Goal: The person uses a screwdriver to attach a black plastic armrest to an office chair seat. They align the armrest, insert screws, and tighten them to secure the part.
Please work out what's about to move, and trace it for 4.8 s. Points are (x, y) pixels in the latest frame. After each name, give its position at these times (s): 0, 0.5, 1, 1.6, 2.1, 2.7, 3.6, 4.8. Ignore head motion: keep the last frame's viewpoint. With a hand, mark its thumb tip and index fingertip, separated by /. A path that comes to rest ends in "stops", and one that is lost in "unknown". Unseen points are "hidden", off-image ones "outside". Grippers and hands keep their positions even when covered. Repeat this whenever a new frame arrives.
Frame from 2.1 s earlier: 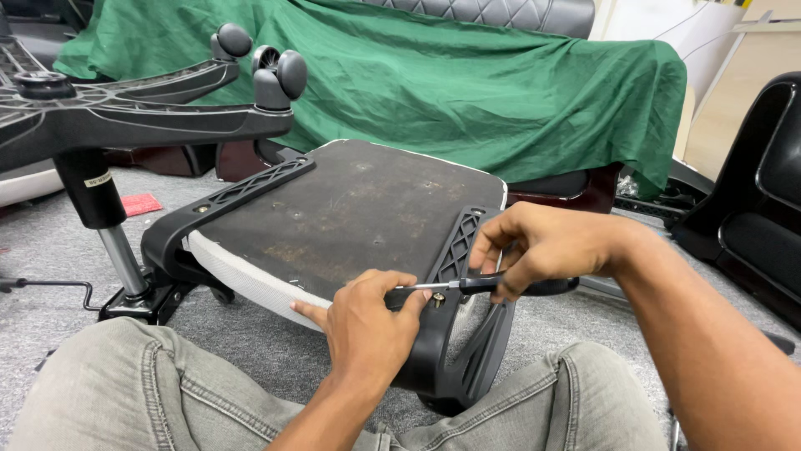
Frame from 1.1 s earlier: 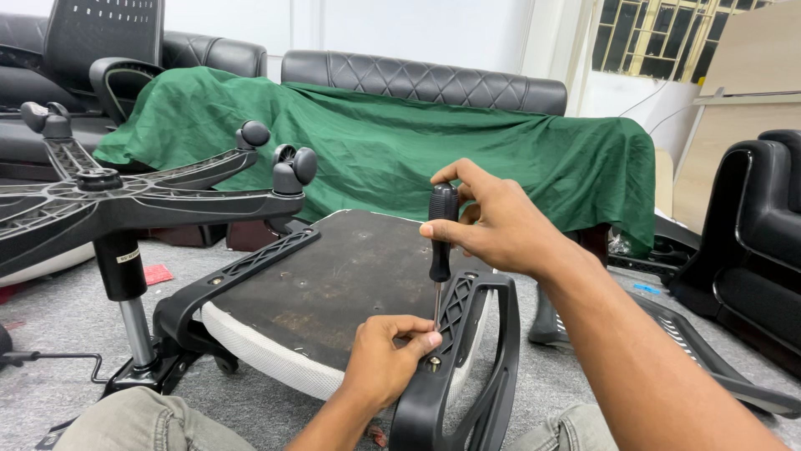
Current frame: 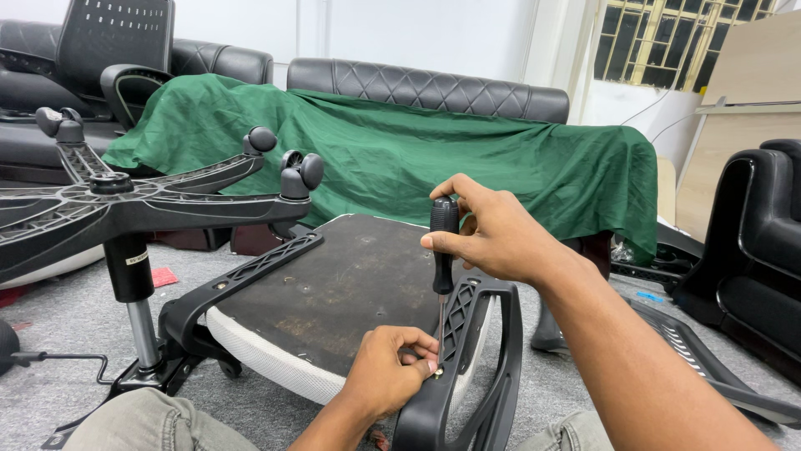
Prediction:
black-handled screwdriver: (443, 276) (449, 281) (453, 290) (456, 289) (463, 292) (451, 289) (455, 294) (456, 295)
left hand: (431, 365)/(438, 358) (430, 369)/(437, 358) (423, 372)/(438, 360) (425, 374)/(442, 358) (426, 376)/(442, 360) (439, 374)/(438, 361) (435, 397)/(439, 362) (437, 398)/(440, 363)
right hand: (427, 244)/(436, 204) (424, 253)/(453, 210) (434, 259)/(466, 244) (437, 252)/(471, 244) (447, 260)/(478, 251) (431, 263)/(457, 250) (448, 256)/(464, 244) (442, 244)/(487, 264)

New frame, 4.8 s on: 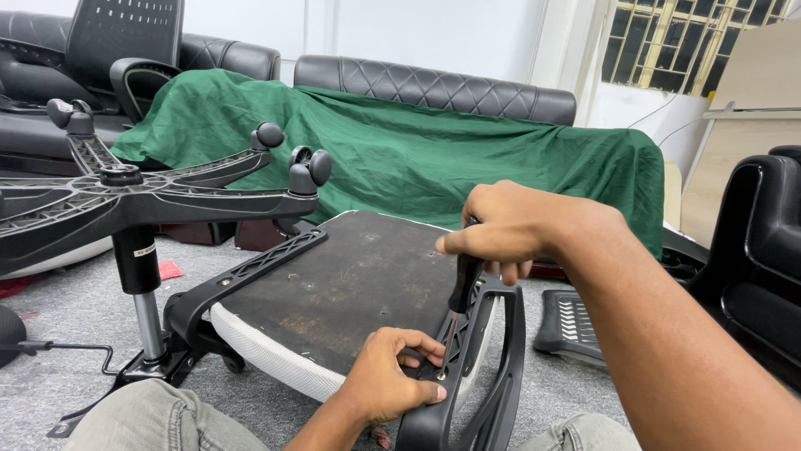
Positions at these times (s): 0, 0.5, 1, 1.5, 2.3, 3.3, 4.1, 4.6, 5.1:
left hand: (441, 396)/(443, 361) (440, 394)/(444, 360) (441, 396)/(446, 360) (439, 395)/(444, 361) (439, 393)/(447, 363) (436, 391)/(441, 361) (435, 393)/(442, 365) (441, 372)/(440, 362) (441, 372)/(440, 358)
right hand: (449, 242)/(493, 263) (442, 250)/(475, 242) (455, 250)/(493, 255) (461, 263)/(460, 244) (445, 259)/(497, 265) (445, 271)/(477, 267) (459, 255)/(507, 268) (449, 277)/(452, 253) (458, 278)/(472, 255)

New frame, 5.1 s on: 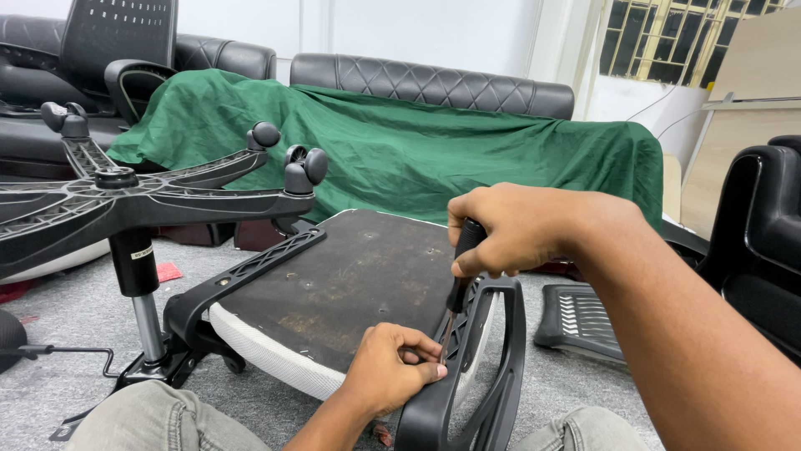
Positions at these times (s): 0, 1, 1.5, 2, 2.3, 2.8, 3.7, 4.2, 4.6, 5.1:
right hand: (457, 277)/(471, 254) (447, 282)/(452, 251) (444, 275)/(446, 239) (436, 277)/(435, 237) (448, 274)/(434, 242) (431, 273)/(465, 260) (428, 256)/(425, 256) (417, 211)/(437, 247) (444, 200)/(445, 229) (440, 183)/(447, 239)

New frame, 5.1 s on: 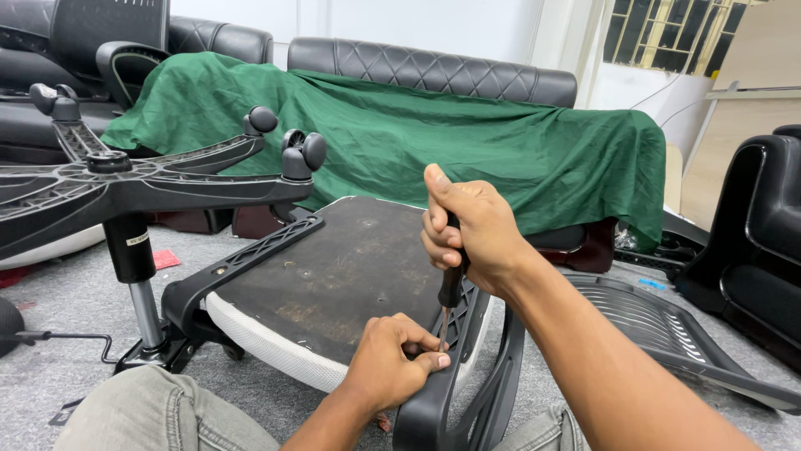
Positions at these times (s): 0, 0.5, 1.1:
right hand: (440, 168)/(446, 225) (469, 162)/(455, 213) (417, 176)/(460, 216)

